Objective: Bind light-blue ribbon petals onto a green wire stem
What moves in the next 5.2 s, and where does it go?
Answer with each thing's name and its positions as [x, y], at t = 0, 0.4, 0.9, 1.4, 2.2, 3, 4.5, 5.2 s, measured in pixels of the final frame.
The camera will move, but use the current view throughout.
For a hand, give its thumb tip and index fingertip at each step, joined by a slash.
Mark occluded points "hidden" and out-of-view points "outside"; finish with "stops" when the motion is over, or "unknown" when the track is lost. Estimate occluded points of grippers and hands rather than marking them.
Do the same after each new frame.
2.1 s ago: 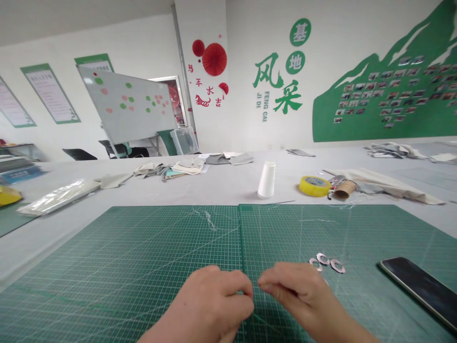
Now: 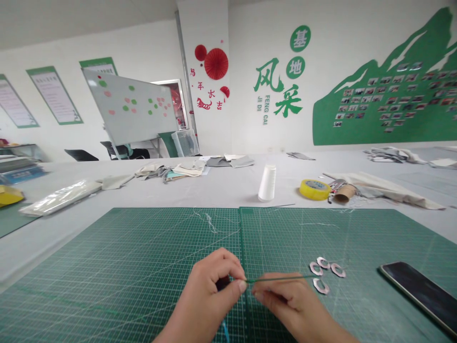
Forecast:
green wire stem with light-blue ribbon petals: [251, 281] [248, 275] [256, 293] [260, 296] [254, 285] [256, 282] [262, 302] [253, 282]
left hand: [240, 282]/[244, 295] [236, 278]/[241, 291] [235, 290]/[247, 299] [247, 295]/[253, 309] [241, 286]/[250, 296] [246, 283]/[250, 296] [248, 296]/[253, 316] [238, 281]/[246, 296]
right hand: [257, 290]/[262, 315] [266, 297]/[258, 316] [270, 279]/[267, 295] [260, 286]/[266, 309] [273, 286]/[263, 299] [255, 293]/[261, 316] [258, 282]/[264, 304] [272, 290]/[265, 305]

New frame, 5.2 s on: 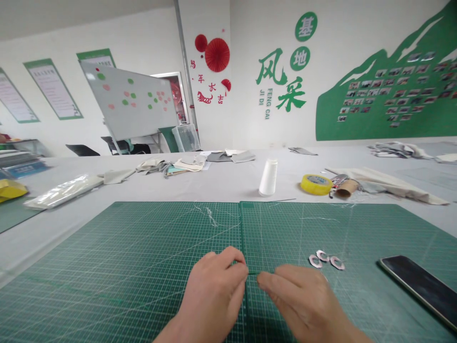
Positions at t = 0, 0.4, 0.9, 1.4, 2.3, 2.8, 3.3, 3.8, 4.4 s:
green wire stem with light-blue ribbon petals: [252, 273] [260, 296] [255, 278] [243, 265] [233, 250] [231, 246] [224, 243] [203, 241] [193, 260]
left hand: [237, 273]/[245, 286] [241, 285]/[252, 302] [247, 280]/[243, 292] [239, 268]/[233, 275] [229, 251]/[224, 260] [228, 248]/[222, 258] [222, 244]/[218, 254] [198, 244]/[201, 252] [189, 259]/[192, 268]
right hand: [271, 281]/[264, 296] [266, 274]/[262, 288] [249, 297]/[263, 320] [243, 274]/[257, 290] [233, 265]/[243, 282] [231, 263]/[242, 280] [228, 262]/[234, 279] [224, 252]/[218, 263] [207, 241]/[209, 253]

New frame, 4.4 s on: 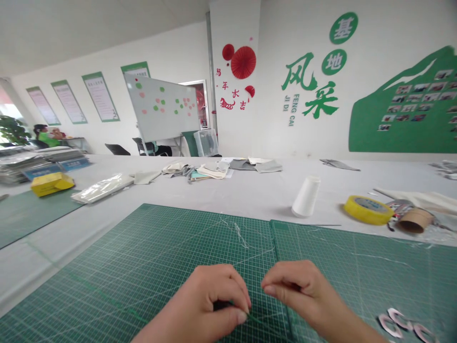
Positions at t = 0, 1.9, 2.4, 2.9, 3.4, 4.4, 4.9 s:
green wire stem with light-blue ribbon petals: [251, 316] [265, 314] [268, 314] [264, 299] [239, 274] [268, 284] [273, 306]
left hand: [245, 311]/[253, 331] [247, 313]/[251, 329] [244, 313]/[250, 325] [250, 298]/[251, 310] [236, 275]/[230, 287] [258, 287]/[266, 300] [254, 304]/[263, 322]
right hand: [261, 286]/[264, 302] [268, 297]/[257, 301] unknown

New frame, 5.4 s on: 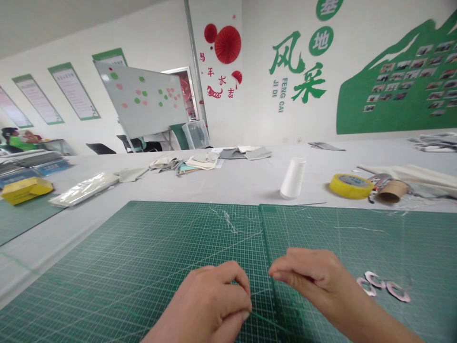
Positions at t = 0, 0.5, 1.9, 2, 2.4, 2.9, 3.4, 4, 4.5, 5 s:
green wire stem with light-blue ribbon petals: [256, 314] [255, 331] [244, 269] [251, 278] [260, 326] [259, 288] [245, 270] [259, 294] [272, 320] [247, 270]
left hand: [235, 306]/[238, 329] [234, 320]/outside [229, 275]/[241, 283] [233, 284]/[245, 292] [242, 306]/[248, 329] [246, 288]/[250, 302] [233, 271]/[243, 284] [237, 287]/[252, 299] [263, 316]/[269, 334] [238, 270]/[245, 284]

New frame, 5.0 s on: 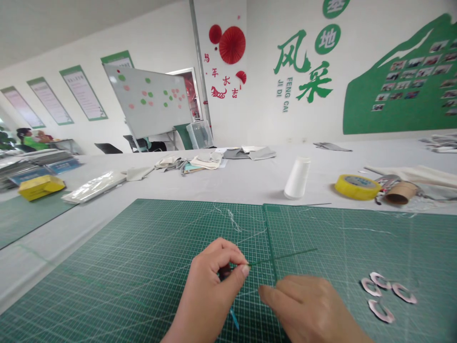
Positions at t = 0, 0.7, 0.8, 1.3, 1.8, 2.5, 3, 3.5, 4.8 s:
green wire stem with light-blue ribbon petals: [252, 264] [263, 278] [265, 288] [275, 323] [277, 313] [262, 274] [282, 321] [256, 266] [261, 271]
left hand: [243, 263]/[250, 277] [246, 277]/[260, 286] [246, 281]/[259, 293] [262, 309]/[273, 335] [264, 308]/[276, 322] [243, 274]/[256, 285] [261, 303]/[271, 325] [248, 267]/[252, 281] [250, 271]/[256, 285]
right hand: [277, 294]/[269, 312] [302, 277]/[284, 287] [299, 271]/[283, 285] [282, 274]/[276, 287] [277, 272]/[276, 296] [292, 289]/[279, 302] [284, 269]/[285, 289] [278, 295]/[277, 319] [281, 295]/[277, 318]

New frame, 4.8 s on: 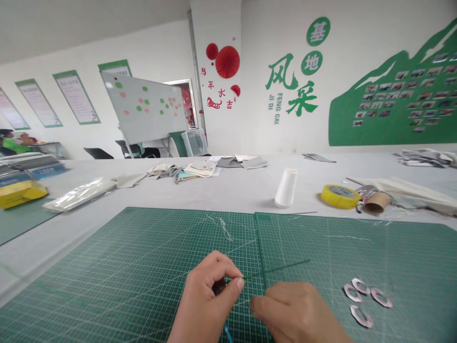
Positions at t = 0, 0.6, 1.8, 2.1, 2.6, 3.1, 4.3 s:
green wire stem with light-blue ribbon petals: [248, 277] [260, 296] [273, 331] [244, 274] [244, 276] [257, 311] [246, 281]
left hand: [238, 278]/[243, 291] [235, 288]/[250, 300] [258, 323]/[265, 340] [237, 277]/[238, 292] [233, 276]/[239, 292] [236, 300]/[245, 323] [236, 279]/[242, 296]
right hand: [266, 300]/[263, 325] [282, 289]/[273, 307] [268, 278]/[273, 301] [264, 297]/[263, 319] [270, 309]/[265, 332] [278, 284]/[273, 303] [270, 313]/[263, 335]

